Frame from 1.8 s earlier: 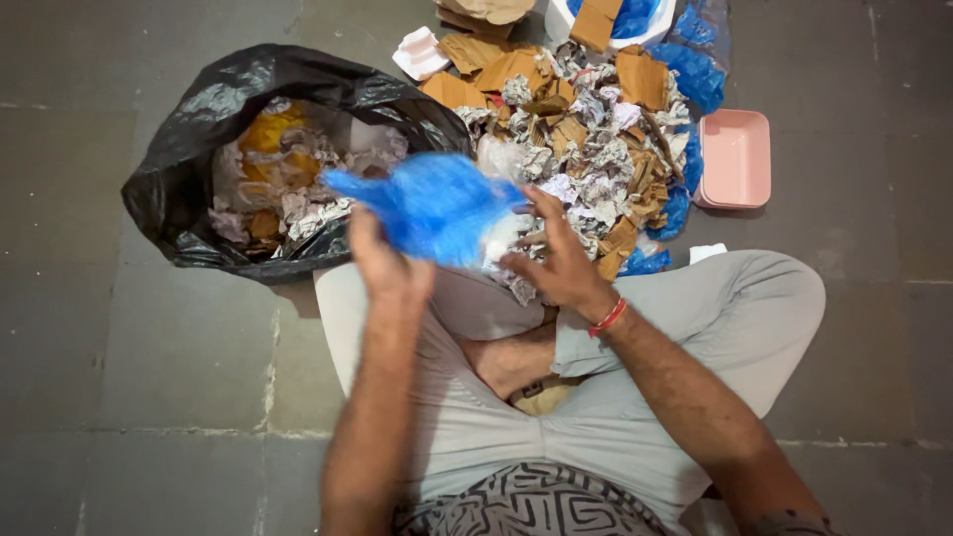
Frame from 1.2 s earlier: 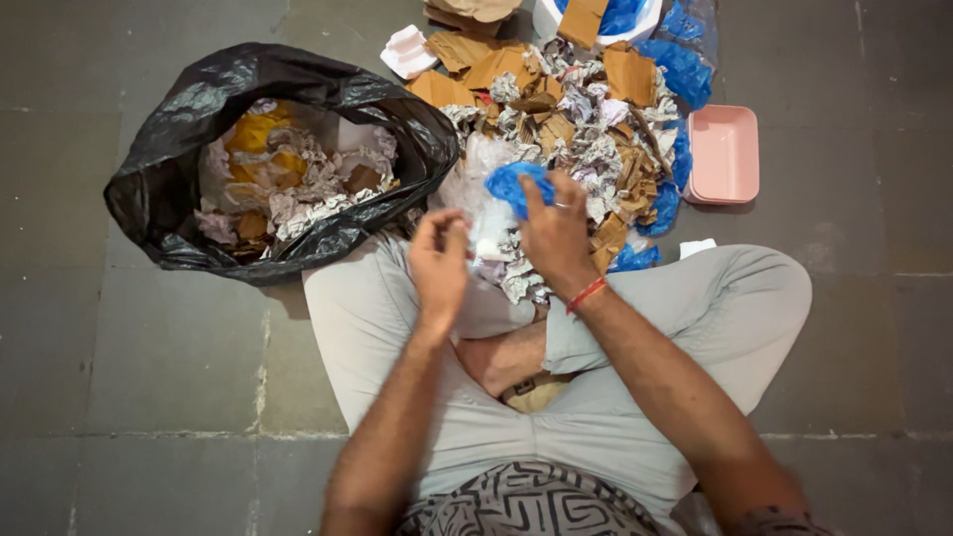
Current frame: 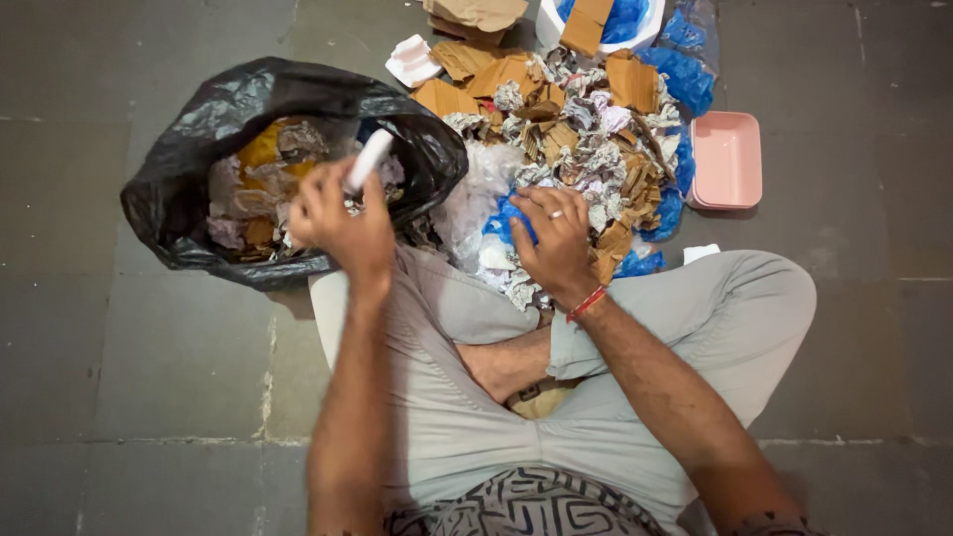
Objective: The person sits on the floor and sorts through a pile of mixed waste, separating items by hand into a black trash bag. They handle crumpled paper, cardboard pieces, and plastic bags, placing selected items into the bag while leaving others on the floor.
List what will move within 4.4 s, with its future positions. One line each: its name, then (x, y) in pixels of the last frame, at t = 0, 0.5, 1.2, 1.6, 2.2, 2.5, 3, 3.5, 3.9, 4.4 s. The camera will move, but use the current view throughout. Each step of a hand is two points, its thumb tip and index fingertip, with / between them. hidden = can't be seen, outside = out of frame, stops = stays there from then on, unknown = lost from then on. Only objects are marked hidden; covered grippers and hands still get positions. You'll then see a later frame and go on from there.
white foam block: (369, 158) (518, 182) (524, 178) (517, 155) stops
crumpled white paper: hidden (383, 171) (427, 186) (450, 194) (621, 154) (613, 148) hidden hidden hidden hidden
crumpled newspaper strip: hidden hidden hidden (352, 214) (352, 214) (384, 217) (443, 222) (563, 222) (557, 239) (557, 239)
left hand: (373, 178)/(355, 164) (403, 203)/(395, 189) (381, 166)/(372, 159) (453, 205)/(449, 194) (408, 192)/(411, 179) (393, 174)/(373, 177) (441, 212)/(431, 214) (393, 174)/(391, 177) (407, 185)/(390, 174) (371, 165)/(360, 174)
right hand: (512, 219)/(514, 196) (548, 208)/(552, 193) (539, 225)/(532, 202) (506, 238)/(517, 189) (631, 159)/(638, 158) (619, 156)/(623, 151) (552, 200)/(549, 182) (596, 189)/(589, 166) (597, 187)/(587, 140) (582, 178)/(589, 146)

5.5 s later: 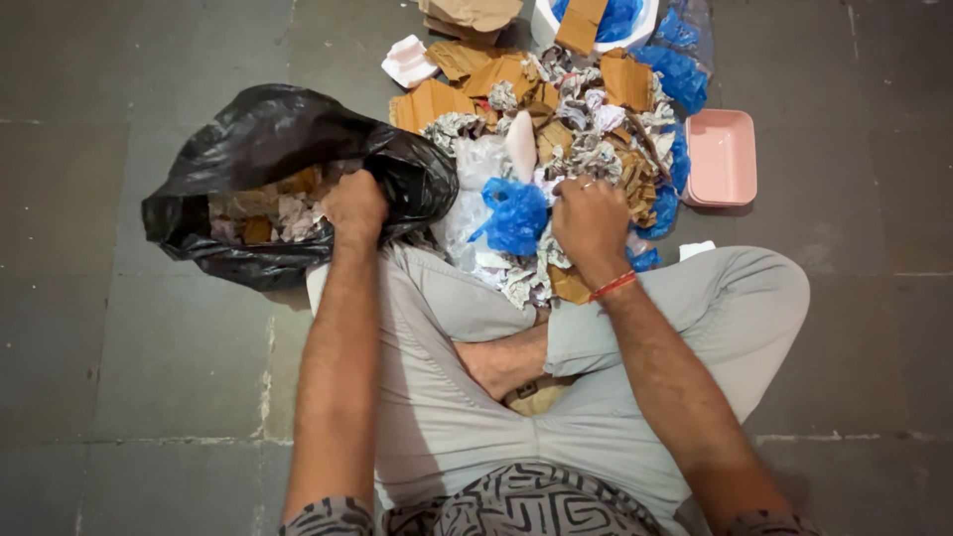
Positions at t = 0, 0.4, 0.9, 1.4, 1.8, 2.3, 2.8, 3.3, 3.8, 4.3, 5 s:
small brown cardboard piece: hidden hidden hidden hidden (488, 195) (556, 177) (544, 191) (553, 189) stops
translucent white plastic bag: hidden hidden hidden hidden hidden hidden hidden (385, 164) (521, 205) (502, 210) (488, 206)
left hand: (370, 187)/(366, 188) (434, 179)/(438, 180) (385, 171)/(384, 170) (367, 168)/(365, 166) (475, 203)/(471, 191) (369, 186)/(368, 179) (369, 195)/(369, 194) (350, 189)/(357, 185) (441, 208)/(437, 197) (367, 162)/(368, 163) (381, 157)/(374, 158)
right hand: (563, 201)/(562, 194) (515, 215)/(522, 191) (573, 180)/(566, 160) (570, 189)/(567, 151) (501, 225)/(503, 192) (557, 186)/(559, 174) (544, 200)/(553, 170) (540, 194)/(555, 160) (513, 234)/(503, 205) (486, 243)/(495, 227) (619, 165)/(622, 150)

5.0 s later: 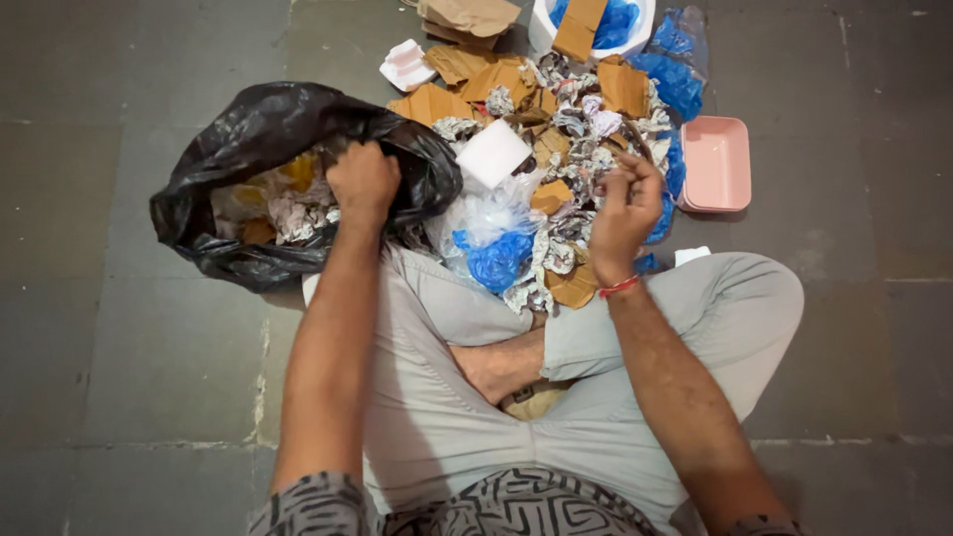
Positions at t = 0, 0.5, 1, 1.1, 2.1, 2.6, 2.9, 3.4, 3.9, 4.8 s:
black trash bag: (299, 183) (299, 183) (299, 183) (299, 183) (299, 183) (299, 183) (299, 183) (299, 183) (299, 183) (260, 167)
blue plastic bag: hidden (517, 215) (595, 182) (594, 186) (603, 178) stops
small crumpled white paper: hidden hidden hidden hidden (512, 215) (527, 211) (535, 208) hidden hidden hidden
crumpled newspaper scrap: hidden hidden hidden hidden hidden hidden hidden (481, 226) (557, 188) (549, 203)
left hand: (381, 161)/(374, 163) (492, 232)/(496, 227) (364, 173)/(357, 169) (360, 170)/(355, 155) (514, 216)/(516, 199) (345, 183)/(321, 159) (335, 188)/(332, 183) (459, 220)/(462, 212) (358, 195)/(340, 183) (185, 92)/(145, 48)
right hand: (619, 172)/(622, 157) (517, 243)/(532, 207) (567, 210)/(578, 209) (568, 212)/(586, 209) (515, 230)/(519, 205) (574, 205)/(568, 196) (587, 186)/(582, 173) (506, 251)/(516, 185) (575, 212)/(565, 172) (578, 196)/(579, 158)

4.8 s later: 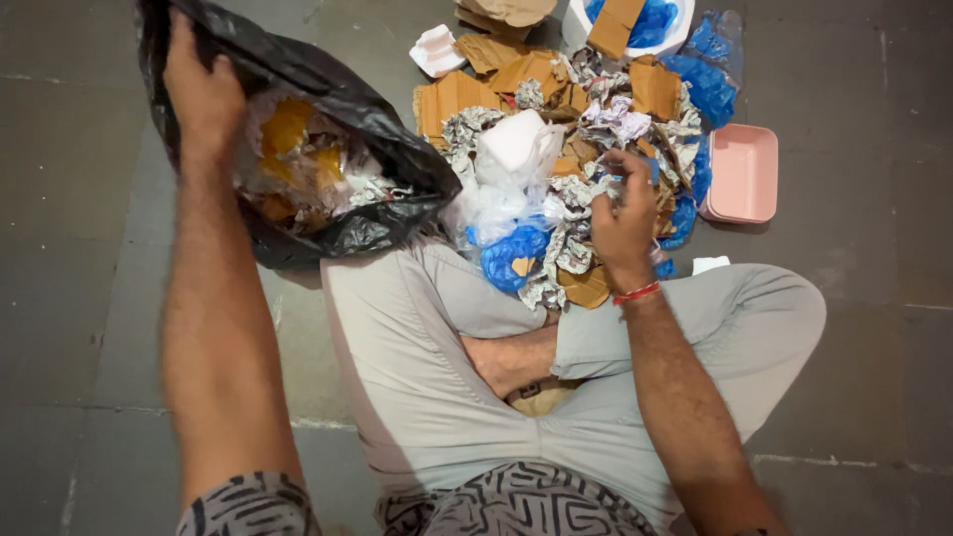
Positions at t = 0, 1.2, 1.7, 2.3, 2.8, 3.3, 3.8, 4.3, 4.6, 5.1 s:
black trash bag: (290, 141) (311, 156) stops
blue plastic bag: (514, 256) (514, 256) (514, 256) (514, 256) (514, 256) (514, 256) (514, 256) (514, 256) (514, 256) (533, 254)
crumpled newspaper piece: (362, 189) (538, 278) (592, 182) (601, 177) (601, 177) hidden hidden hidden hidden hidden
crumpled lilac-white paper: hidden (261, 119) (261, 119) (297, 115) (497, 269) (597, 179) (621, 176) (621, 176) (621, 176) hidden
yellow plastic bag: (293, 141) (293, 141) (293, 141) (293, 141) (293, 141) (298, 119) (303, 126) (464, 191) (563, 203) (596, 181)
left hand: (223, 61)/(188, 14) (499, 259)/(501, 245) (354, 165)/(334, 155) (302, 126)/(291, 130) (498, 281)/(503, 262) (327, 158)/(286, 134) (313, 156)/(297, 146) (451, 234)/(451, 197) (509, 251)/(513, 229) (537, 269)/(515, 206)
right hand: (606, 192)/(611, 154) (502, 265)/(532, 209) (622, 183)/(620, 172) (645, 175)/(648, 151) (495, 290)/(492, 258) (569, 198)/(600, 180) (609, 175)/(648, 145) (551, 249)/(585, 184) (553, 229)/(571, 198) (545, 208)/(573, 175)

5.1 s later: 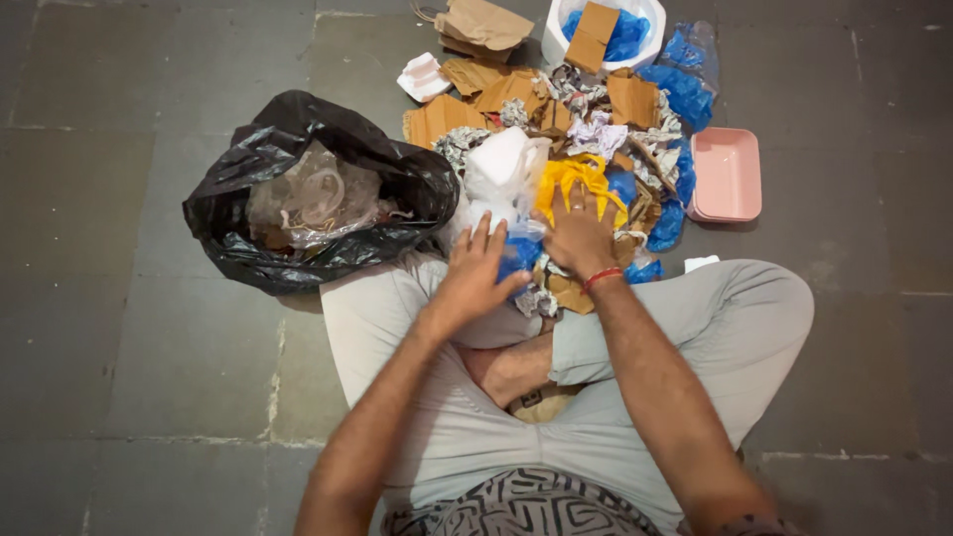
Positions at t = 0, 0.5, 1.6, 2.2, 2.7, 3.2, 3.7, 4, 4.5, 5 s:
blue plastic bag: (517, 259) (497, 249) hidden (437, 301) stops
translucent white plastic bag: (491, 208) (466, 205) (438, 199) (438, 199) (438, 199) hidden hidden hidden hidden hidden
blue plastic bag: (621, 186) (621, 186) (562, 167) (559, 165) (505, 220) (477, 163) stops
yellow plastic bag: (578, 188) (566, 176) (497, 209) (492, 216) (479, 200) (491, 219) (490, 219) (490, 222) (482, 231) (482, 231)
clear plastic bag: (314, 198) (314, 198) (314, 198) (314, 198) (314, 198) (314, 198) (317, 206) (332, 211) (468, 283) (513, 232)
thin yellowish string: hidden hidden hidden hidden hidden hidden hidden hidden (470, 305) (487, 293)
left hand: (529, 276)/(503, 217) (514, 281)/(497, 214) (538, 287)/(534, 225) (523, 303)/(510, 234) (505, 306)/(507, 267) (327, 229)/(322, 224) (332, 227)/(310, 198) (315, 199)/(302, 191) (491, 283)/(498, 265) (468, 251)/(473, 246)
right hand: (533, 217)/(559, 184) (521, 207)/(553, 170) (553, 251)/(556, 194) (569, 247)/(571, 198) (546, 294)/(539, 250) (502, 270)/(488, 240) (502, 269)/(492, 246) (501, 265)/(491, 243) (472, 312)/(474, 263) (520, 246)/(513, 233)

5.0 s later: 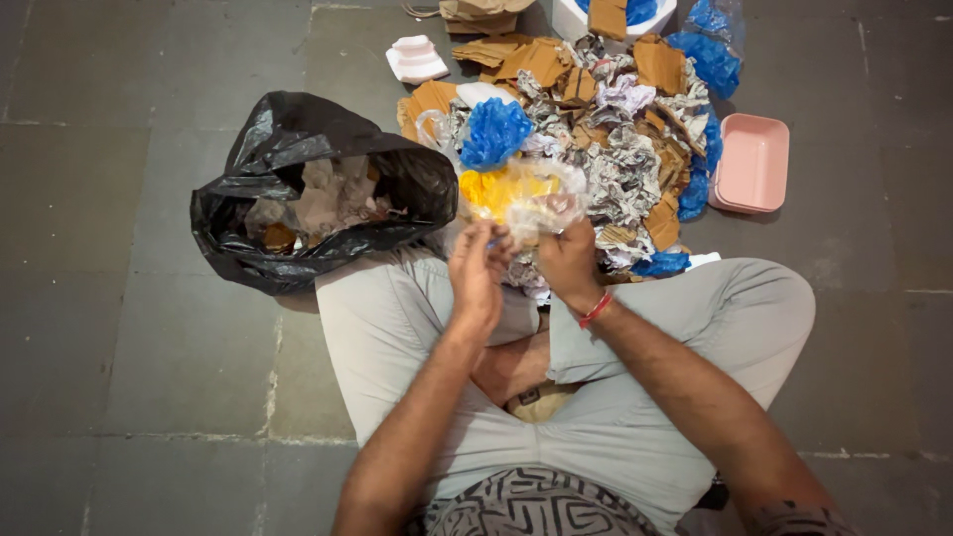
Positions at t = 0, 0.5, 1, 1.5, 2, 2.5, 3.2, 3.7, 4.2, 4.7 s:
clear plastic bag: (533, 204) (523, 192) (517, 205) (517, 204) (519, 210) (528, 210) (533, 217) (603, 53) (612, 140) (615, 137)
thin yellowish string: (504, 273) (523, 259) (542, 245) (662, 32) hidden hidden hidden hidden hidden hidden
white plastic strip: hidden (498, 217) (507, 229) (499, 227) (512, 225) (655, 119) (571, 77) stops
left hand: (483, 229)/(487, 225) (497, 210)/(491, 196) (495, 225)/(494, 209) (491, 224)/(487, 209) (500, 223)/(500, 214) (467, 220)/(502, 223) (508, 215)/(517, 205) (483, 241)/(480, 228) (285, 205)/(273, 206) (337, 190)/(318, 166)
right hand: (540, 221)/(533, 206) (597, 190)/(591, 168) (552, 198)/(543, 189) (678, 28)/(669, 15) (597, 159)/(599, 153) (683, 137)/(678, 97) (536, 222)/(521, 171) (597, 112)/(595, 58) (560, 152)/(563, 145) (587, 150)/(588, 134)

